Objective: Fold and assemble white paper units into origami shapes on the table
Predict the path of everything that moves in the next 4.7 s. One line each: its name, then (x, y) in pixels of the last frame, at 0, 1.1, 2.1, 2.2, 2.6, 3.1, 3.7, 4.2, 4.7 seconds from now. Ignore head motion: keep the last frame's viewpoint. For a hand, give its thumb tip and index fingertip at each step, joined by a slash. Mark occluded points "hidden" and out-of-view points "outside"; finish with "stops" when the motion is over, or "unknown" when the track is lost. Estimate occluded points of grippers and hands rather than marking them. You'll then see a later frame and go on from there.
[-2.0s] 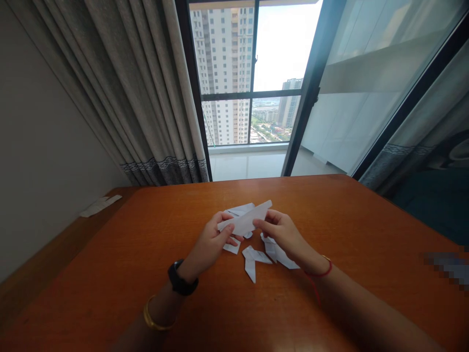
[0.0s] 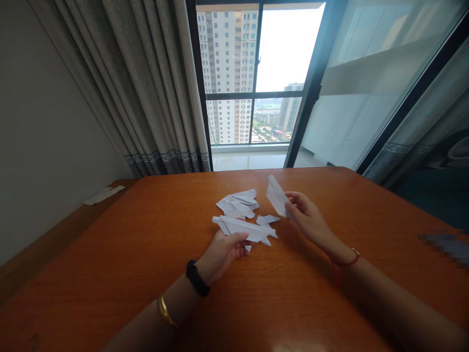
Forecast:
long folded white paper unit: (243, 230) (237, 233) (239, 233) (238, 231) (237, 227) (235, 225) (249, 225) (253, 223) (255, 243)
long folded white paper unit: (277, 198) (264, 228) hidden hidden hidden hidden hidden hidden hidden
left hand: (250, 232)/(247, 224) (251, 233)/(245, 225) (256, 234)/(254, 231) (254, 233)/(253, 228) (258, 241)/(253, 223) (259, 240)/(258, 224) (246, 222)/(239, 217) (252, 229)/(247, 223) (248, 244)/(247, 236)
right hand: (286, 204)/(282, 197) (259, 237)/(257, 238) (254, 246)/(248, 227) (255, 246)/(249, 227) (258, 245)/(241, 228) (257, 246)/(244, 227) (265, 222)/(265, 226) (264, 227)/(271, 224) (268, 249)/(268, 243)

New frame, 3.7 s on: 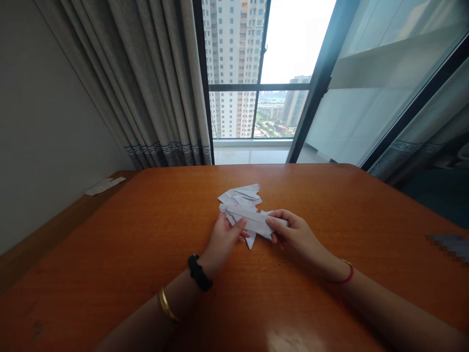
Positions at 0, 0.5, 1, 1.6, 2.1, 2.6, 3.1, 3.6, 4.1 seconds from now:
long folded white paper unit: (252, 220) (257, 219) (258, 238) (262, 224) (301, 187) (287, 180) (289, 178) (294, 173) (294, 173)
left hand: (248, 217)/(241, 211) (254, 224)/(248, 218) (249, 239)/(248, 231) (252, 232)/(252, 234) (249, 232)/(247, 214) (248, 236)/(249, 220) (242, 235)/(245, 223) (242, 234)/(245, 229) (244, 232)/(247, 232)
right hand: (268, 218)/(267, 221) (267, 223)/(273, 219) (270, 244)/(269, 238) (268, 222)/(271, 225) (307, 183)/(312, 186) (296, 178)/(304, 174) (281, 180)/(283, 175) (272, 183)/(274, 179) (260, 226)/(265, 217)

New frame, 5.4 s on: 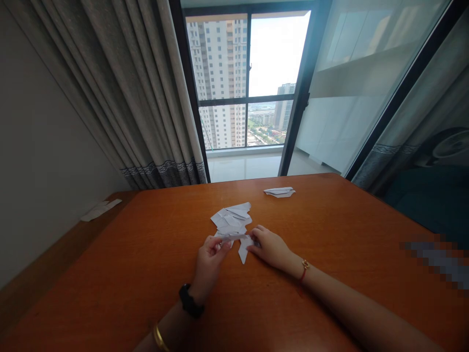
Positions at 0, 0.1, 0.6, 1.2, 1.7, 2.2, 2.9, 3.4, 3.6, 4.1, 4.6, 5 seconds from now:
V-shaped white paper unit: (232, 238) (231, 234) (232, 243) (231, 238) (227, 237) (229, 239) (229, 239) (205, 234) (205, 235) (224, 241) (232, 246) (242, 246)
V-shaped white paper unit: (245, 246) (246, 244) (253, 222) (248, 226) (249, 227) (238, 236) (249, 228) hidden hidden hidden hidden hidden
left hand: (231, 242)/(227, 247) (230, 241)/(228, 246) (232, 241)/(222, 228) (233, 241)/(226, 240) (233, 242)/(230, 236) (238, 246)/(237, 238) (238, 248)/(237, 239) (215, 235)/(213, 234) (211, 236)/(209, 235) (234, 244)/(234, 241) (242, 253)/(240, 245) (241, 260)/(237, 249)
right hand: (250, 248)/(251, 243) (252, 245)/(254, 244) (256, 224)/(256, 215) (257, 224)/(259, 220) (257, 228)/(257, 226) (245, 251)/(236, 240) (249, 235)/(251, 237) (237, 219)/(238, 219) (231, 239)/(230, 224) (240, 236)/(245, 238) (239, 247)/(243, 239) (242, 250)/(247, 254)

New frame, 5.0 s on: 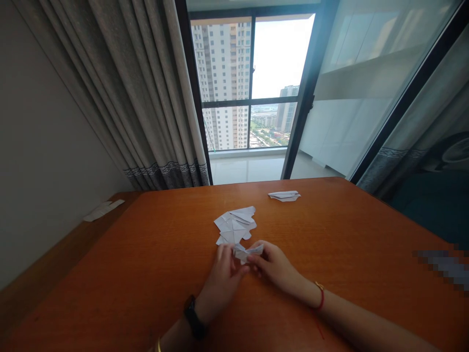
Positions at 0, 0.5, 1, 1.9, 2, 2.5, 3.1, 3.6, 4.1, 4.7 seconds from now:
V-shaped white paper unit: (247, 252) (248, 264) (249, 264) (254, 272) (253, 269) (254, 271) (255, 269) (299, 218) (298, 224) (298, 224)
left hand: (245, 266)/(242, 254) (242, 270)/(241, 274) (246, 269)/(248, 269) (251, 261)/(247, 265) (250, 259)/(247, 261) (254, 260)/(246, 262) (254, 261)/(247, 263) (251, 260)/(249, 258) (250, 260)/(250, 258) (245, 254)/(244, 253)
right hand: (247, 256)/(251, 260) (254, 266)/(252, 268) (252, 263)/(252, 258) (251, 264)/(254, 254) (251, 263)/(254, 256) (253, 263)/(259, 259) (254, 259)/(259, 259) (303, 215)/(303, 210) (289, 209)/(292, 199) (241, 221)/(241, 221)

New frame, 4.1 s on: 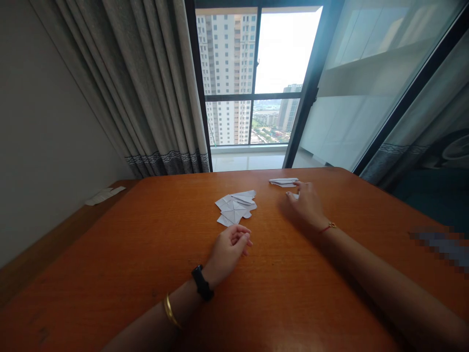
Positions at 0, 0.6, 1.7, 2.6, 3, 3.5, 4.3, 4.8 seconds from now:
square folded white paper: (229, 217) (229, 217) (216, 211) (225, 220) (206, 206) (208, 207) (218, 211) (229, 214)
square folded white paper: (226, 204) (226, 204) (234, 198) (229, 210) hidden hidden hidden hidden
left hand: (250, 234)/(249, 234) (245, 229)/(244, 230) (219, 211)/(217, 214) (220, 213)/(229, 209) (204, 209)/(207, 205) (205, 211)/(207, 206) (223, 213)/(225, 208) (227, 213)/(227, 208)
right hand: (289, 193)/(292, 184) (242, 203)/(241, 204) (241, 191)/(244, 197) (230, 209)/(229, 203) (229, 218)/(232, 207) (234, 225)/(232, 218) (235, 203)/(235, 200) (230, 208)/(232, 206)

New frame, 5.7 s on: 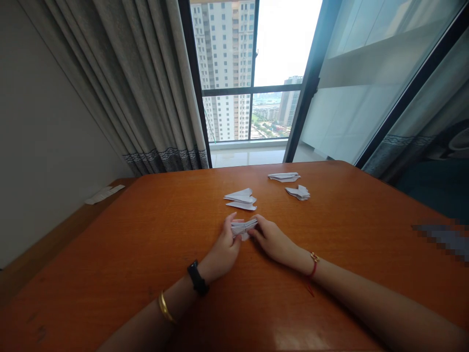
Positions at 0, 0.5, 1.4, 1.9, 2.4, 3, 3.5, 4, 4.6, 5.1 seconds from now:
V-shaped white paper unit: (299, 193) (299, 193) (294, 191) (290, 184) stops
square folded white paper: (244, 228) (246, 228) (243, 225) (244, 223) (252, 233) (267, 227) (303, 207) stops
left hand: (244, 236)/(239, 215) (246, 236)/(243, 222) (238, 222)/(239, 231) (238, 222)/(239, 231) (246, 229)/(244, 241) (254, 236)/(256, 242) (258, 244)/(260, 242) (254, 249)/(258, 243) (254, 255)/(260, 248) (253, 254)/(259, 246)
right hand: (251, 230)/(254, 232) (254, 227)/(255, 231) (293, 197)/(293, 188) (290, 192)/(290, 188) (283, 175)/(282, 178) (275, 220)/(273, 223) (308, 202)/(314, 206) unknown

